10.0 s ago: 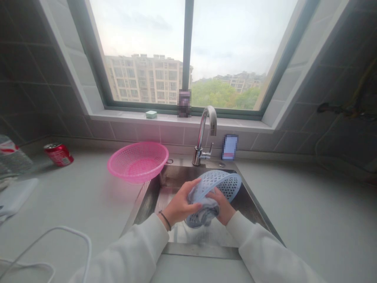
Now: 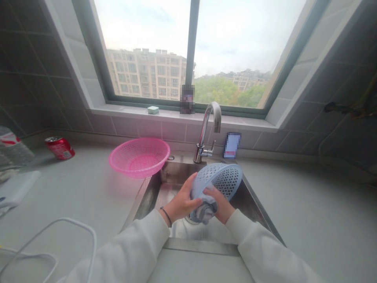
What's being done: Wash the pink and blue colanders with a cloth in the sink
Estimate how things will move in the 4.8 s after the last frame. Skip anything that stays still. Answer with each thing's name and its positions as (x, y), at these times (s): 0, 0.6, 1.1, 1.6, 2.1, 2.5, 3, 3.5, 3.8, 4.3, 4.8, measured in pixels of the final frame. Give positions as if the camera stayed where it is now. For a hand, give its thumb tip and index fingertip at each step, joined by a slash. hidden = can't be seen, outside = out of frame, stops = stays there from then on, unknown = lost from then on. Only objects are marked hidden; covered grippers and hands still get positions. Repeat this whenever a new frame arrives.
blue plastic colander: (216, 189) (216, 191) (214, 193) stops
gray-blue cloth: (204, 207) (208, 200) (204, 211) (209, 206) (209, 203) (209, 205) (210, 203) (215, 198) (205, 211) (207, 207) (209, 208)
right hand: (201, 188)/(198, 181) (207, 183)/(202, 181) (200, 191)/(197, 184) (204, 187)/(200, 183) (202, 189)/(200, 182) (201, 189)/(199, 182) (205, 186)/(201, 181) (211, 180)/(206, 180) (201, 190)/(199, 183) (205, 187)/(203, 181) (204, 187)/(201, 181)

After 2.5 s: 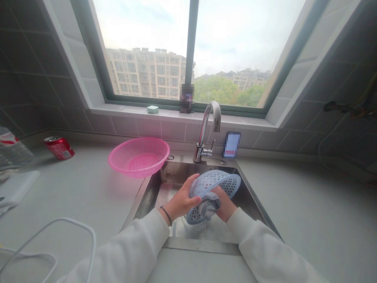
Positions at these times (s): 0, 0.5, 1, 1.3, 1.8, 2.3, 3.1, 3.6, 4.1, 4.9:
gray-blue cloth: (209, 204) (210, 202) (215, 197) (205, 210) (207, 206) (208, 207) (204, 212) (206, 205) (207, 205) (215, 198)
right hand: (201, 188)/(199, 182) (205, 185)/(201, 180) (211, 179)/(205, 179) (201, 189)/(199, 182) (204, 186)/(202, 180) (204, 186)/(201, 181) (201, 190)/(199, 183) (203, 187)/(200, 183) (205, 187)/(201, 181) (211, 181)/(204, 180)

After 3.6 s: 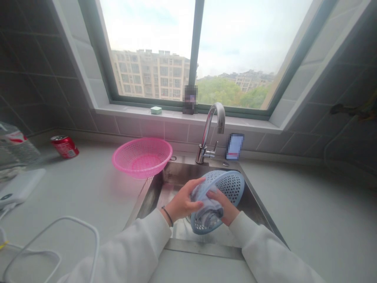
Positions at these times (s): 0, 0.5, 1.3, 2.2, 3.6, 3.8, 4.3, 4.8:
gray-blue cloth: (209, 207) (210, 207) (218, 200) (220, 198) (212, 211) (216, 203) (209, 209) (211, 211)
right hand: (206, 189)/(203, 184) (208, 188)/(204, 183) (214, 182)/(207, 181) (216, 183)/(213, 179) (204, 198)/(203, 194) (209, 196)/(210, 188) (208, 190)/(204, 184) (207, 192)/(204, 186)

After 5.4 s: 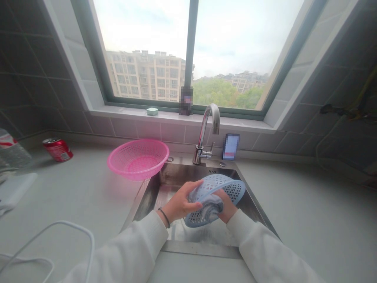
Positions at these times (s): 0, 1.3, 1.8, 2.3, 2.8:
gray-blue cloth: (210, 208) (222, 195) (218, 197) (213, 200) (206, 209)
left hand: (205, 205)/(203, 181) (205, 219)/(201, 179) (206, 216)/(202, 179) (206, 213)/(203, 180) (206, 208)/(203, 182)
right hand: (206, 193)/(206, 187) (219, 178)/(212, 179) (213, 182)/(208, 181) (208, 185)/(205, 181) (204, 188)/(201, 184)

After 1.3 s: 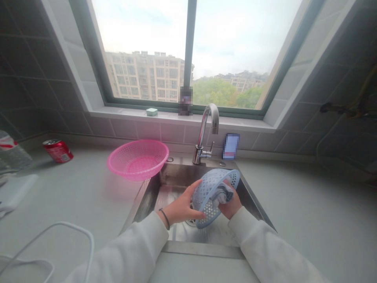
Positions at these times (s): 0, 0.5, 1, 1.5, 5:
gray-blue cloth: (222, 195) (218, 197) (213, 200) (206, 209) (207, 210)
left hand: (205, 219)/(201, 179) (206, 216)/(201, 179) (206, 213)/(203, 180) (206, 208)/(203, 182) (202, 207)/(202, 183)
right hand: (219, 178)/(211, 179) (213, 182)/(208, 181) (208, 185)/(205, 181) (204, 188)/(201, 184) (204, 190)/(202, 184)

